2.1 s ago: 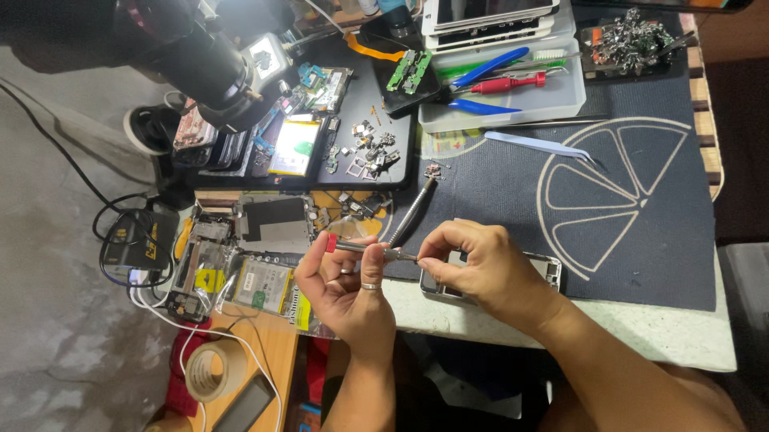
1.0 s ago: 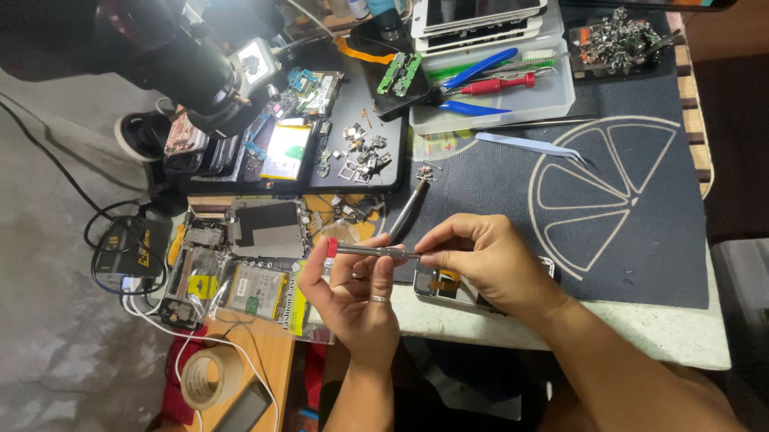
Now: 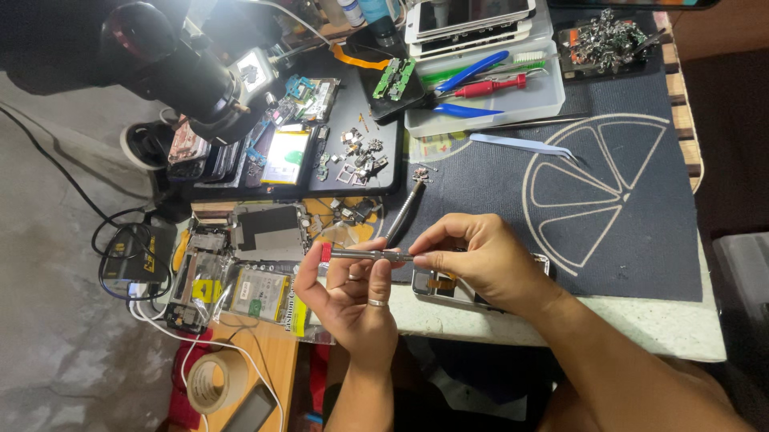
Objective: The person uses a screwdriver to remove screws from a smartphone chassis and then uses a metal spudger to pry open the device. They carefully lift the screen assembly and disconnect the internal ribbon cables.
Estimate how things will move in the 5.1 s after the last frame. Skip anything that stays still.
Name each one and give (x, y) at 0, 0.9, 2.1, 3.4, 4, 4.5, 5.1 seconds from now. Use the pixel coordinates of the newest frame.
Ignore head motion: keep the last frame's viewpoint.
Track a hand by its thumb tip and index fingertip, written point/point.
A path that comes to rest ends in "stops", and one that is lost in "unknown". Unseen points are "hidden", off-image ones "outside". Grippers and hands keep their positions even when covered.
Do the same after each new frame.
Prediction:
silver precision screwdriver with red cap: (364, 254) (359, 261) (372, 269) (395, 260) stops
left hand: (383, 266)/(322, 245) (377, 270)/(316, 253) (390, 274)/(355, 260) (402, 266)/(377, 247) (404, 261)/(388, 240) (404, 260)/(381, 240) (405, 265)/(382, 246)
right hand: (420, 262)/(415, 253) (426, 256)/(419, 248) (442, 308)/(420, 257) stops

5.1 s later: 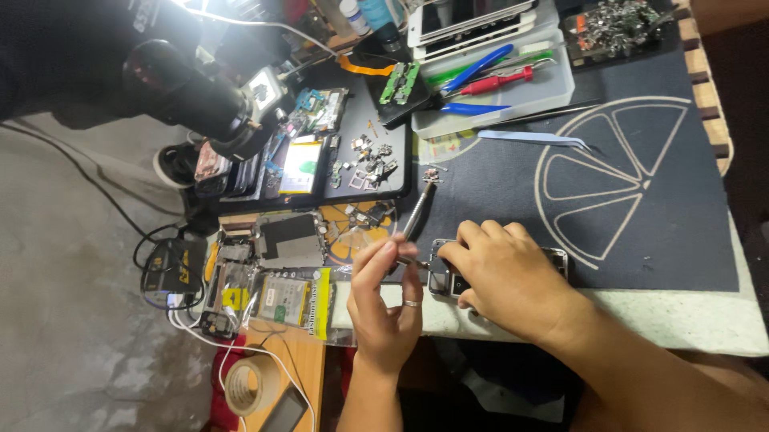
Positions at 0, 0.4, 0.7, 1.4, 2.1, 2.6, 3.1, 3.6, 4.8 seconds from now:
silver precision screwdriver with red cap: (407, 259) (411, 261) (411, 261) (395, 256) (391, 260) (373, 268) (363, 277) (372, 271) (401, 270)
left hand: (418, 264)/(392, 246) (428, 262)/(399, 244) (423, 262)/(396, 240) (410, 262)/(371, 242) (406, 260)/(366, 244) (389, 268)/(344, 260) (381, 277)/(326, 277) (389, 275)/(332, 263) (424, 274)/(383, 259)
right hand: (461, 306)/(441, 251) (462, 307)/(442, 253) (463, 306)/(443, 253) (460, 302)/(439, 254) (452, 302)/(438, 256) (425, 277)/(430, 270) (440, 276)/(441, 276) (429, 261)/(436, 259) (463, 302)/(441, 254)

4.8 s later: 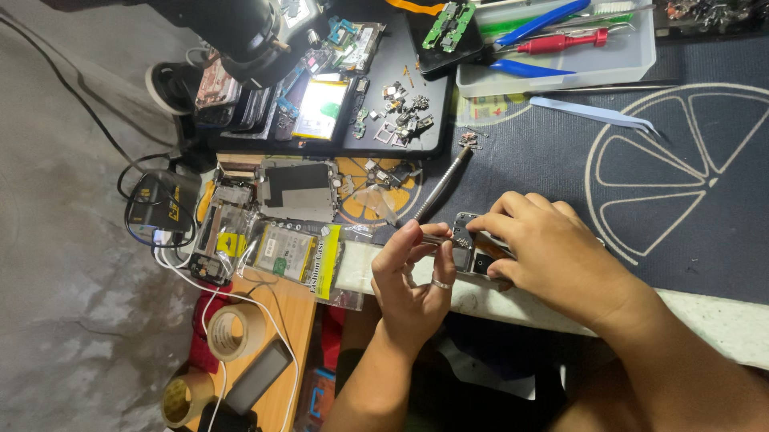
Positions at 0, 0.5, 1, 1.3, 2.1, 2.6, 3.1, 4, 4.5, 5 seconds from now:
silver precision screwdriver with red cap: (427, 238) (442, 238) (467, 237) (466, 234) (461, 236) (449, 242) (463, 234) (456, 237) (461, 234) (453, 240)
left hand: (450, 244)/(411, 223) (458, 244)/(430, 223) (460, 250)/(465, 225) (467, 244)/(461, 226) (465, 245)/(454, 229) (472, 238)/(450, 220) (466, 242)/(458, 220) (470, 240)/(456, 217) (468, 240)/(453, 215) (466, 244)/(444, 222)
right hand: (484, 278)/(466, 224) (486, 277)/(468, 225) (493, 274)/(474, 230) (488, 274)/(470, 229) (488, 275)/(467, 228) (494, 274)/(467, 232) (494, 274)/(465, 226) (496, 270)/(469, 230) stops

